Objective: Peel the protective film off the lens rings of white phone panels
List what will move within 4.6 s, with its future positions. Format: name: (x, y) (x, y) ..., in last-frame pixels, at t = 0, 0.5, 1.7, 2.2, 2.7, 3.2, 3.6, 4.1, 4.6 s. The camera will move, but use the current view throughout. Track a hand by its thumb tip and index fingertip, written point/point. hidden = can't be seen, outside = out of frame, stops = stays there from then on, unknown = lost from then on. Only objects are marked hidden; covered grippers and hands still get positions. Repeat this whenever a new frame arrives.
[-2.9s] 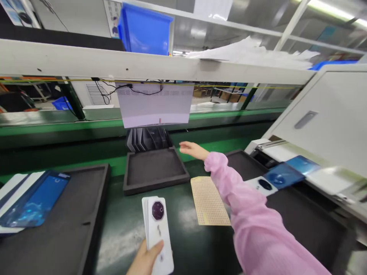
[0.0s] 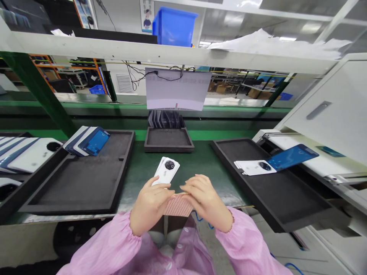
dotted sticker sheet: (178, 205) (181, 196) (176, 217) (182, 211) (175, 212) (179, 212) (179, 213) (181, 212) (185, 202)
left hand: (170, 196)/(176, 197) (164, 194)/(172, 193) (173, 202)/(171, 207) (174, 200)/(171, 210) (173, 199)/(170, 206) (172, 209)/(169, 203) (170, 204)/(160, 208) stops
right hand: (185, 195)/(180, 195) (197, 194)/(191, 193) (175, 197)/(177, 197) (173, 196)/(175, 200) (177, 190)/(179, 195) (182, 185)/(182, 190) (183, 185)/(189, 191) (183, 184)/(188, 191) (190, 184)/(189, 189)

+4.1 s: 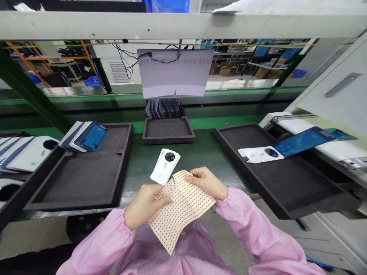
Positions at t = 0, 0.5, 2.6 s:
dotted sticker sheet: (180, 208) (184, 198) hidden

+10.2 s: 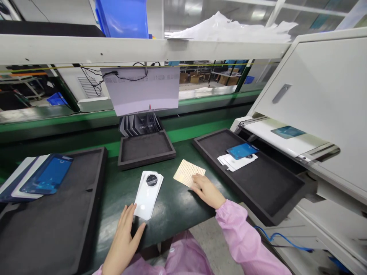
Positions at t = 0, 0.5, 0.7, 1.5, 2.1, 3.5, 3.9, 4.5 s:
stack of white phone panels: (148, 195) (149, 197) (149, 197) (146, 181) (137, 194) hidden (143, 198) (143, 196)
clear lens protective film: hidden hidden hidden hidden (136, 172) (129, 187) (136, 186) (148, 184)
left hand: (141, 223)/(136, 205) (142, 219)/(135, 200) (146, 213)/(135, 196) (142, 183)/(147, 176) (129, 201)/(152, 192) unknown
right hand: (192, 186)/(190, 180) (190, 189)/(188, 181) (164, 203)/(165, 185) (143, 180)/(143, 171) (140, 167)/(137, 162) (140, 193)/(137, 203) unknown

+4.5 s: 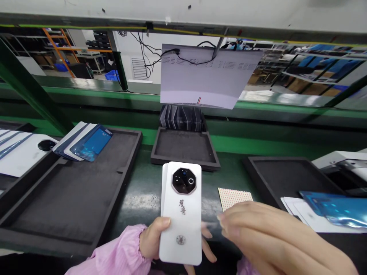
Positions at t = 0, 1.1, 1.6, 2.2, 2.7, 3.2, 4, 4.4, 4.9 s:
stack of white phone panels: (181, 212) (189, 214) (189, 214) (195, 213) (179, 200) (172, 201) (185, 207) stops
white phone panel: hidden hidden hidden (204, 221) (231, 198) (169, 254) stops
white phone panel: hidden hidden hidden hidden (184, 225) (163, 224) (192, 211) (187, 209) (190, 207)
clear lens protective film: (213, 222) (200, 185) (196, 185) (203, 188) hidden hidden hidden hidden hidden
clear lens protective film: hidden hidden hidden hidden hidden hidden (199, 187) (210, 200) (228, 223)
left hand: (173, 215)/(210, 238) (183, 217)/(215, 240) (184, 217)/(215, 240) (194, 223)/(207, 219) (182, 217)/(191, 208) (173, 221)/(188, 199) (189, 228)/(199, 216) (183, 225)/(204, 224) (187, 221)/(205, 218)
right hand: (242, 239)/(226, 232) (210, 175)/(208, 163) (206, 175)/(202, 164) (204, 177)/(207, 175) (244, 164)/(244, 158) (187, 183)/(188, 181) (208, 184)/(211, 191) unknown

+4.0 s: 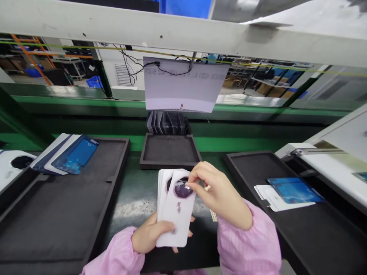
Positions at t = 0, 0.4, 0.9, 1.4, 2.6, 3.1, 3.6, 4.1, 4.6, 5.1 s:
stack of white phone panels: (174, 208) (173, 209) (174, 207) (176, 209) (179, 208) (140, 182) (154, 189) (175, 202) (171, 201) (174, 206)
white phone panel: (177, 209) (174, 208) (175, 205) (178, 208) (184, 207) (187, 208) (172, 250) (172, 250) (172, 250) hidden
clear lens protective film: (183, 187) (191, 197) (205, 213) (196, 179) (186, 185) hidden hidden hidden hidden hidden
clear lens protective film: hidden hidden hidden hidden hidden hidden hidden (182, 187) (177, 194) (198, 224)
left hand: (178, 226)/(187, 214) (173, 224)/(191, 221) (176, 220)/(192, 215) (178, 224)/(193, 218) (183, 223)/(191, 209) (149, 188)/(155, 173) (161, 198)/(171, 190) (180, 217)/(185, 208) (175, 211)/(184, 207) (177, 218)/(192, 218)

